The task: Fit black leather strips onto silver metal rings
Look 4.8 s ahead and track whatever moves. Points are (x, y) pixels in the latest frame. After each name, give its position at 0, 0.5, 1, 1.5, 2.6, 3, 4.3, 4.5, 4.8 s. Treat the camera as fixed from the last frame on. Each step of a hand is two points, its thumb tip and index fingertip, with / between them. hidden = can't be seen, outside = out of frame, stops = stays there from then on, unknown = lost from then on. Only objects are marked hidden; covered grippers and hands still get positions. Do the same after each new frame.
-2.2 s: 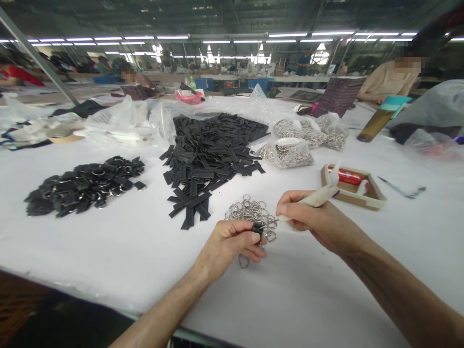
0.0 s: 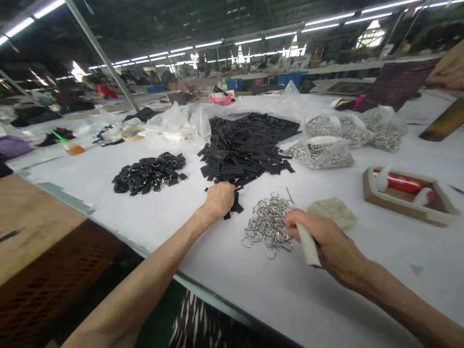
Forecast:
white-handled awl: (305, 238) (272, 264) (321, 216) (324, 212) (303, 237) (298, 239) (304, 215) stops
black leather strip: hidden (250, 193) (267, 214) (281, 227) (274, 224) (269, 209) (277, 209) stops
silver metal D-ring: hidden hidden (290, 207) (292, 203) (276, 215) (269, 208) (277, 203) stops
left hand: (234, 194)/(234, 200) (254, 197)/(257, 197) (273, 216)/(273, 218) (285, 232)/(289, 232) (278, 221)/(283, 209) (273, 214)/(274, 206) (286, 217)/(288, 220) (283, 217)/(287, 220) (282, 219)/(286, 222)
right hand: (291, 236)/(290, 239) (272, 262)/(262, 264) (300, 209)/(302, 207) (299, 203)/(305, 201) (292, 228)/(282, 229) (288, 229)/(279, 232) (286, 216)/(292, 207) stops

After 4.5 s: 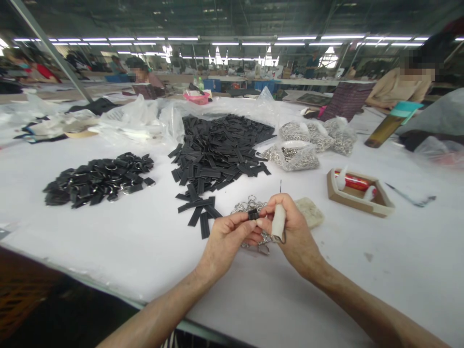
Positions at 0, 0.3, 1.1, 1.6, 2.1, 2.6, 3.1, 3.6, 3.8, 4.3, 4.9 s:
white-handled awl: (279, 218) (281, 217) (279, 218) (277, 221) (276, 220) (275, 221) (333, 193) (352, 184) (341, 189) (332, 193) (335, 198)
black leather strip: (253, 215) (253, 217) (254, 219) (254, 219) (254, 220) (253, 221) (253, 224) (253, 220) (254, 220) (255, 222) (261, 229)
left hand: (259, 223)/(263, 226) (258, 225)/(263, 228) (261, 227)/(267, 222) (260, 225)/(260, 228) (262, 223)/(260, 225) (260, 223)/(261, 227) (258, 222)/(259, 228) (260, 220)/(258, 223) (262, 220)/(258, 223) (260, 222)/(258, 225) (265, 229)/(269, 234)
right hand: (262, 222)/(268, 211) (263, 220)/(269, 210) (265, 222)/(270, 214) (262, 224)/(266, 217) (263, 223)/(265, 218) (260, 225)/(264, 218) (307, 189)/(303, 195) (328, 190)/(333, 195) (324, 199)/(325, 203) (318, 205)/(318, 208) (300, 210)/(305, 214)

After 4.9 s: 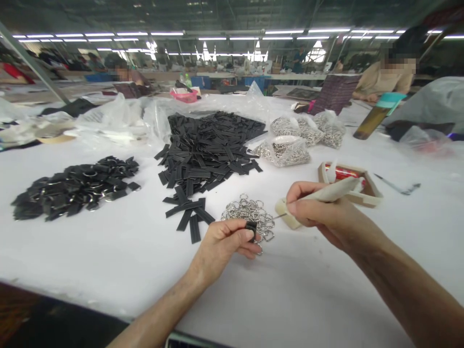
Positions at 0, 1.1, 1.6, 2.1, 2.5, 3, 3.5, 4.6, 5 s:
white-handled awl: (323, 195) hidden (321, 199) (298, 221) (284, 234) (277, 230) (257, 257) (270, 240) (269, 243)
black leather strip: (251, 231) (252, 238) (247, 235) (160, 198) hidden hidden hidden hidden hidden
black leather strip: hidden hidden hidden hidden hidden (192, 213) (217, 196) (253, 236) (250, 233)
left hand: (255, 231)/(259, 236) (256, 237)/(260, 248) (251, 233)/(254, 245) (165, 199)/(167, 202) (161, 217)/(167, 209) (197, 218)/(204, 220) (220, 196)/(222, 198) (256, 240)/(262, 221) (254, 236)/(255, 209)

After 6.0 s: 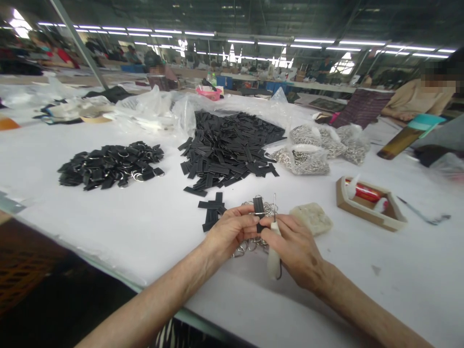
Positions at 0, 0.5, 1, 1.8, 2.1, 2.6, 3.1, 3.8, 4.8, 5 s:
white-handled awl: (275, 246) (287, 244) (294, 225) (297, 225) (296, 224) (293, 227) (292, 228) (292, 228) (361, 206) (376, 201)
black leather strip: (259, 214) (261, 214) (268, 214) (269, 218) (269, 219) (265, 218) (265, 219) (266, 219) (259, 218) (260, 217)
silver metal D-ring: (260, 214) (261, 207) (268, 209) hidden hidden hidden hidden hidden hidden hidden
left hand: (263, 221)/(263, 211) (269, 218)/(265, 224) (278, 225)/(277, 229) (274, 225)/(273, 235) (276, 226)/(278, 219) (272, 224)/(273, 228) (273, 224)/(273, 230) (276, 225)/(273, 229) (266, 217)/(267, 223) (268, 217)/(269, 222)
right hand: (271, 235)/(262, 240) (272, 228)/(272, 228) (277, 222)/(282, 215) (276, 223)/(285, 218) (276, 223)/(284, 217) (274, 223)/(280, 220) stops

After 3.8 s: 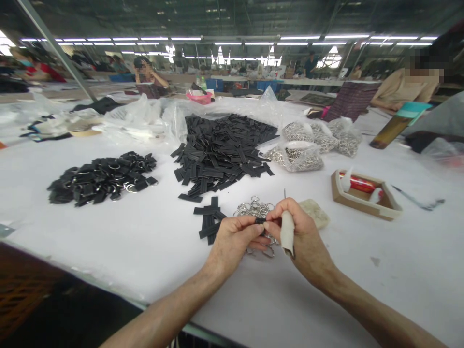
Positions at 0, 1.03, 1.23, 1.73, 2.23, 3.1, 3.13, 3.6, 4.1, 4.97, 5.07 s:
white-handled awl: (287, 228) (353, 200) (367, 194) (347, 194) (344, 195) (332, 202) (332, 203) (323, 205) (349, 197) (335, 228) (325, 220)
black leather strip: (260, 221) (253, 221) (253, 220) (258, 221) (258, 223) (271, 232) (272, 233) (273, 237) (269, 238) (253, 220) (241, 215)
left hand: (270, 227)/(268, 231) (260, 219)/(262, 225) (262, 219)/(264, 224) (269, 222)/(266, 224) (268, 222)/(268, 226) (276, 238)/(283, 241) (276, 238)/(283, 241) (277, 241)/(282, 247) (275, 241)/(278, 251) (258, 224)/(257, 228) (245, 220)/(242, 223)

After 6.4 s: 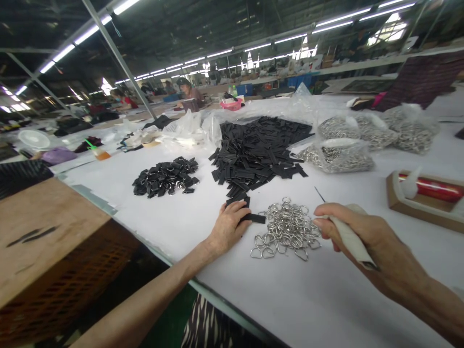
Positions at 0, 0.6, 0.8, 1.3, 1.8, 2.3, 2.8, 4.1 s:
white-handled awl: (349, 238) (341, 240) (340, 242) (339, 239) (295, 270) (265, 279) (269, 278) (318, 206)
black leather strip: (254, 218) (264, 211) (288, 223) (294, 230) (248, 199) (252, 206) (240, 196) (261, 213)
left hand: (251, 222)/(255, 215) (257, 211)/(259, 219) (276, 217)/(276, 233) (296, 225)/(305, 227) (256, 195)/(256, 198) (261, 201)/(262, 204) (244, 193)/(242, 194) (268, 212)/(269, 211)
right hand: (320, 226)/(315, 225) (310, 228)/(308, 227) (315, 228)/(309, 216) (311, 227)/(312, 224) (280, 250)/(276, 251) (260, 266)/(256, 270) (262, 263)/(257, 269) (298, 205)/(301, 200)

